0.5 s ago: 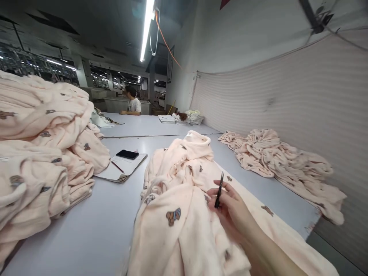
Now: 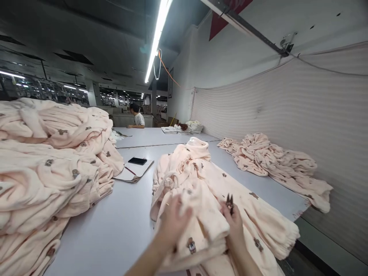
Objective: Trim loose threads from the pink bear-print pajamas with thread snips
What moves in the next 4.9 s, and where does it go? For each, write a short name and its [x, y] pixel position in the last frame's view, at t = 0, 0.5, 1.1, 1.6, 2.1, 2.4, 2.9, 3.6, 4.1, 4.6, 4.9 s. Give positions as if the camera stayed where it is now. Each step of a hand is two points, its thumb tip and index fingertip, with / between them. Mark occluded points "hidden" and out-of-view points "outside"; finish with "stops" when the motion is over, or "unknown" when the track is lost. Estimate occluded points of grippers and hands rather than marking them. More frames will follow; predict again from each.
black thread snips: [230, 204] [226, 215] [230, 221] [228, 215] [238, 238] [235, 234] [238, 217] [230, 218] [217, 216] [218, 217] [215, 206]
pink bear-print pajama garment: [204, 207] [208, 205] [212, 200] [214, 201] [211, 203] [211, 203] [215, 201] [216, 199] [213, 199] [211, 197] [210, 195]
right hand: [221, 208]/[222, 208] [217, 218]/[219, 221] [229, 222]/[223, 215] [218, 223]/[219, 219] [231, 238]/[224, 226] [231, 232]/[223, 224] [234, 215]/[233, 221] [224, 214]/[222, 215] [217, 214]/[212, 209] [216, 216]/[212, 212] [212, 206]/[211, 207]

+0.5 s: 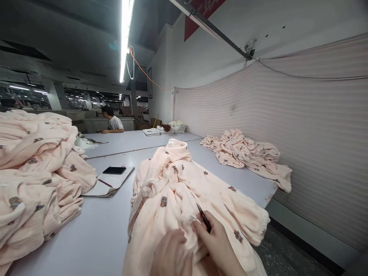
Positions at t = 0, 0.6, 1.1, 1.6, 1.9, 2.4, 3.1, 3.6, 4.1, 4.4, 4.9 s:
black thread snips: [204, 219] [206, 225] [205, 219] [215, 241] [212, 237] [216, 218] [208, 220] [196, 220] [198, 221] [194, 209] [193, 216]
pink bear-print pajama garment: [187, 211] [189, 205] [190, 206] [188, 208] [189, 208] [192, 206] [194, 203] [192, 203] [191, 200] stops
right hand: [195, 223]/[198, 225] [206, 226]/[200, 220] [196, 229]/[196, 225] [208, 243]/[202, 231] [208, 236]/[201, 229] [212, 217]/[211, 223] [203, 217]/[201, 219] [196, 219]/[191, 214] [196, 220]/[191, 216] [192, 210]/[190, 211] [191, 216]/[187, 211]

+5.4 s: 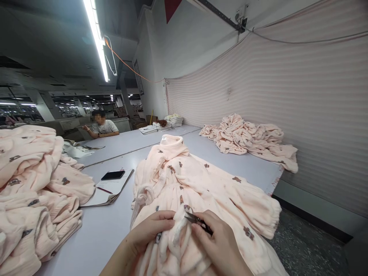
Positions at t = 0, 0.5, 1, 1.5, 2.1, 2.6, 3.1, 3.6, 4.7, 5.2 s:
black thread snips: [198, 222] [190, 216] [183, 227] [208, 259] [184, 241] [191, 234] [195, 204] [195, 218] [226, 208] [233, 200]
pink bear-print pajama garment: [190, 205] [189, 208] [190, 210] [194, 210] [191, 209] [190, 210] [189, 207] [192, 208] [198, 207] [193, 212]
left hand: [177, 224]/[186, 219] [176, 219]/[183, 217] [174, 204]/[174, 207] [182, 205]/[182, 212] [172, 201]/[172, 205] [173, 203]/[173, 207] [171, 202]/[171, 212] [182, 205]/[178, 218] [199, 226]/[207, 234] [154, 228]/[171, 221]
right hand: [194, 223]/[189, 217] [192, 222]/[187, 219] [183, 229]/[178, 232] [195, 259]/[201, 268] [181, 243]/[177, 236] [182, 231]/[181, 225] [194, 206]/[192, 206] [194, 217]/[188, 207] [228, 211]/[221, 214] [230, 199]/[231, 202]

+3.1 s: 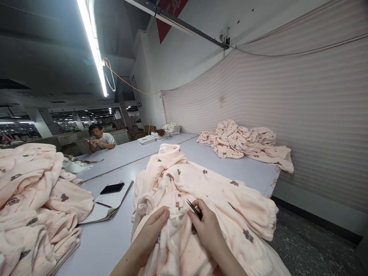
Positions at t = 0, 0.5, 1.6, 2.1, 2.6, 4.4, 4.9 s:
black thread snips: [194, 210] [195, 223] [224, 212] [232, 204] [219, 251] [220, 238] [225, 251]
pink bear-print pajama garment: [189, 213] [191, 214] [198, 213] [194, 219] [189, 221] stops
left hand: [170, 208]/[171, 220] [181, 211]/[178, 224] [199, 231]/[207, 239] [156, 237]/[171, 229] [194, 262]/[194, 269] [202, 263]/[205, 252] [191, 275]/[191, 259]
right hand: [193, 212]/[191, 212] [193, 222]/[188, 213] [226, 215]/[221, 218] [229, 203]/[230, 206] [212, 254]/[213, 257] [217, 235]/[216, 244] [220, 262]/[219, 257]

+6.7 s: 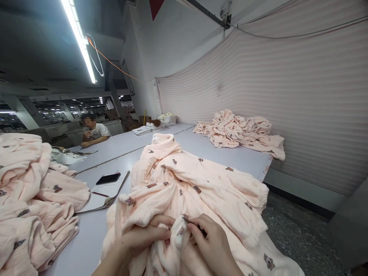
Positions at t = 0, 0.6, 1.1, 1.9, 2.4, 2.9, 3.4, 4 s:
black thread snips: [194, 225] [187, 235] [208, 226] [201, 214] [195, 222] [198, 232] [193, 230] [191, 229]
right hand: [192, 226]/[186, 227] [190, 238]/[186, 235] [201, 223]/[199, 228] [196, 216]/[196, 219] [189, 228]/[185, 220] [192, 233]/[187, 228] [189, 229]/[185, 230] [185, 227]/[182, 230]

